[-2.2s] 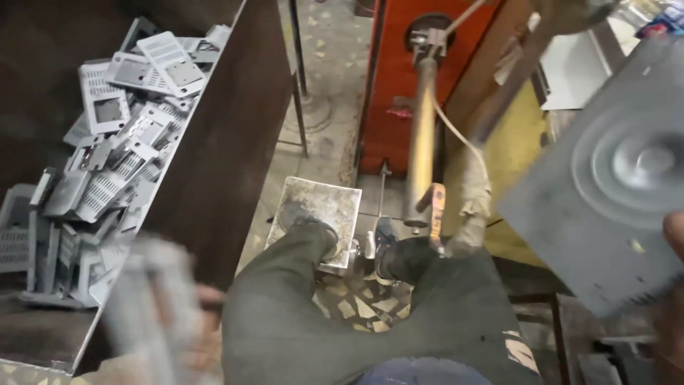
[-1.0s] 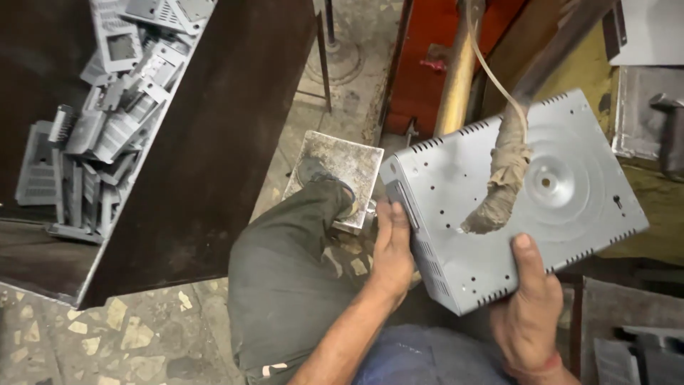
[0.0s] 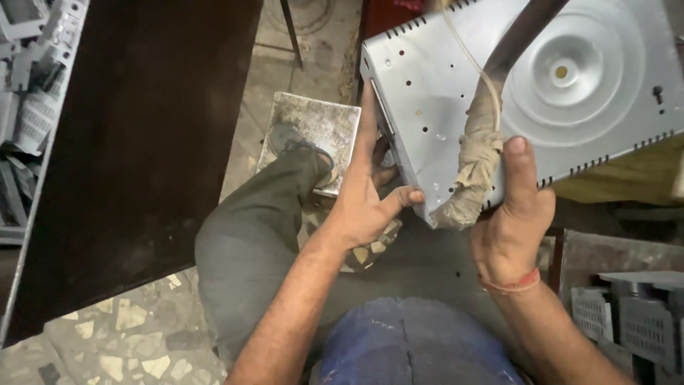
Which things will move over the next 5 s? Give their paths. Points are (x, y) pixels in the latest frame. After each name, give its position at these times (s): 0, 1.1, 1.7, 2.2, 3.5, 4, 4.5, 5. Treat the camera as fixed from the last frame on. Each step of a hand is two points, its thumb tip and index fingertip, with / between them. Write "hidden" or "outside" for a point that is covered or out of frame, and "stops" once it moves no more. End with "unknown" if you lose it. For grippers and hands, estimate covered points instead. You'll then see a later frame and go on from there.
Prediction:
grey metal casing with circular embossing: (524, 102) (538, 104) (528, 106) (489, 109) (441, 129) (450, 174) (523, 201) (551, 214)
grey vented metal end panel: (393, 139) hidden hidden hidden (407, 230) (395, 217) (401, 204) (407, 218)
left hand: (438, 204)/(366, 93) (398, 224)/(412, 174) (401, 226)/(417, 191) (362, 215)/(369, 178) (349, 209)/(337, 152) (416, 208)/(377, 133) (432, 242)/(419, 157) (433, 262)/(424, 178)
right hand: (523, 146)/(500, 131) (627, 101)/(590, 82) (624, 76)/(576, 49) (584, 93)/(536, 76) (509, 165)/(468, 152) (472, 193)/(520, 91) (485, 253)/(484, 170) (491, 264)/(503, 188)

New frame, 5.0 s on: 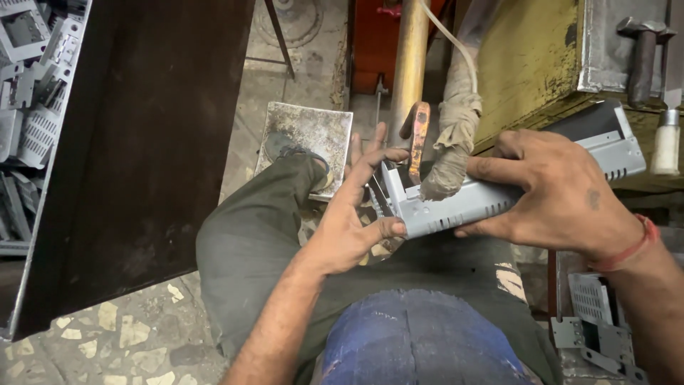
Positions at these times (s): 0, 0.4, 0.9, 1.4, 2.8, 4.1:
grey metal casing with circular embossing: (513, 182) (513, 182) (521, 164) (520, 162) (360, 279) (309, 117)
grey vented metal end panel: (388, 198) (389, 196) (401, 179) (406, 180) (449, 282) hidden
left hand: (412, 233)/(400, 159) (400, 227)/(400, 154) (419, 216)/(414, 128) (411, 212)/(413, 119) (354, 287)/(342, 292) (403, 156)/(381, 141)
right hand: (468, 235)/(473, 165) (463, 237)/(472, 167) (477, 217)/(475, 149) (481, 213)/(470, 148) (544, 308)/(558, 193) (445, 181)/(441, 153)

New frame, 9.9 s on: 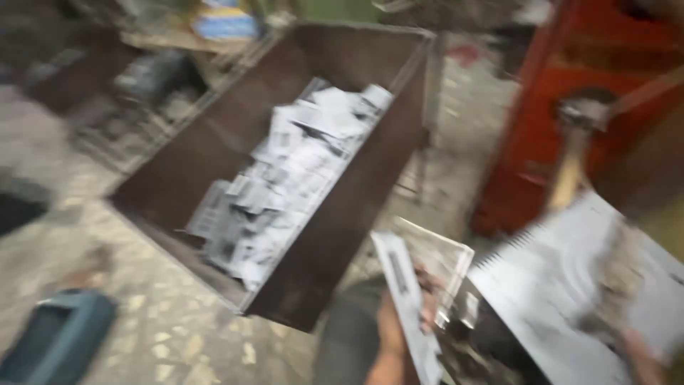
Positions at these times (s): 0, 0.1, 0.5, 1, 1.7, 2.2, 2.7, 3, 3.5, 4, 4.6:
grey metal casing with circular embossing: hidden (576, 301) (588, 319) (575, 309) (612, 253) (604, 248) (592, 265) (615, 253) (605, 258) (591, 263) (565, 241)
grey vented metal end panel: (406, 305) (416, 314) (473, 349) (478, 325) (506, 260) (499, 250) hidden hidden hidden hidden hidden
left hand: (394, 279)/(414, 270) (400, 287)/(422, 282) (445, 310)/(447, 310) (471, 303)/(448, 272) (532, 306)/(488, 222) (521, 302)/(481, 221) (473, 305)/(481, 262) (494, 311)/(524, 277) (497, 320)/(518, 288) (472, 304)/(485, 273) (447, 282)/(452, 246)

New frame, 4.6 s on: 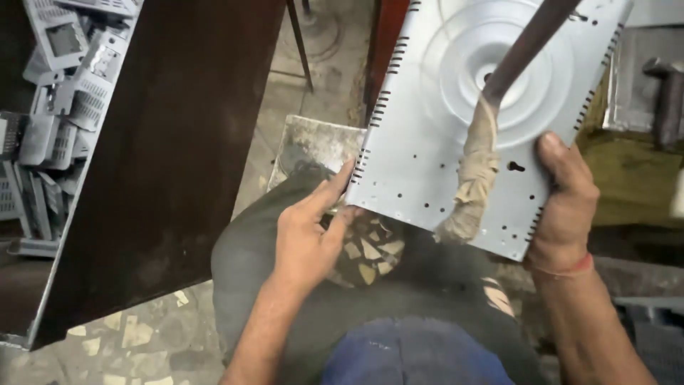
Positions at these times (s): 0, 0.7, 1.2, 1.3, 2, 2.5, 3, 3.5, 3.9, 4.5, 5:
grey metal casing with circular embossing: (481, 112) (445, 141) (456, 182) (459, 182) (553, 209) (543, 187) (555, 180) (527, 279) (516, 291) (410, 339) (413, 334)
grey vented metal end panel: hidden (419, 235) (403, 205) (404, 206) (428, 207) (431, 194) (435, 190) (402, 270) (389, 281) (406, 320) (413, 311)
left hand: (350, 198)/(347, 151) (367, 214)/(364, 167) (433, 216)/(407, 145) (435, 218)/(413, 148) (450, 243)/(444, 158) (442, 236)/(442, 148) (443, 229)/(437, 153) (411, 283)/(418, 216) (345, 266)/(357, 215) unknown
right hand: (544, 133)/(513, 110) (501, 175)/(464, 164) (473, 193)/(488, 132) (473, 195)/(490, 129) (502, 248)/(504, 188) (508, 236)/(509, 185) (512, 238)/(502, 181) (491, 319)/(480, 249) (495, 339)/(489, 278) (523, 358)/(497, 262) (509, 304)/(500, 250)

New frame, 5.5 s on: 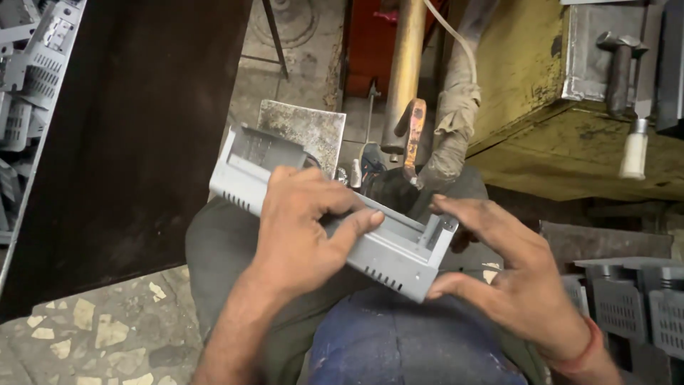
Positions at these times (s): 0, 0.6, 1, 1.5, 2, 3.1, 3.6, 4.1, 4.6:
grey metal casing with circular embossing: (331, 219) (335, 110) (340, 110) (347, 101) (378, 217) (365, 273) (363, 291) (371, 318) (386, 283)
grey vented metal end panel: (440, 246) (441, 210) (441, 190) (441, 167) (458, 261) (347, 330) (310, 346) (280, 362) (328, 327)
small dark-handled hammer: (619, 73) (619, 73) (619, 73) (619, 73) (619, 73) (538, 261) (538, 354) (552, 359) (556, 290)
left hand: (379, 217)/(365, 217) (405, 127)/(389, 112) (403, 126)/(387, 117) (405, 121)/(387, 110) (378, 199)/(354, 216) (284, 254)/(280, 291) (280, 272)/(282, 300) (280, 282)/(277, 308) (281, 275)/(278, 302)
right hand: (432, 294)/(443, 200) (428, 193)/(444, 161) (435, 186)/(449, 147) (445, 170)/(447, 149) (500, 202)/(495, 180) (531, 262)/(519, 252) (544, 344)/(507, 334) (554, 370)/(493, 317) outside/(439, 370)

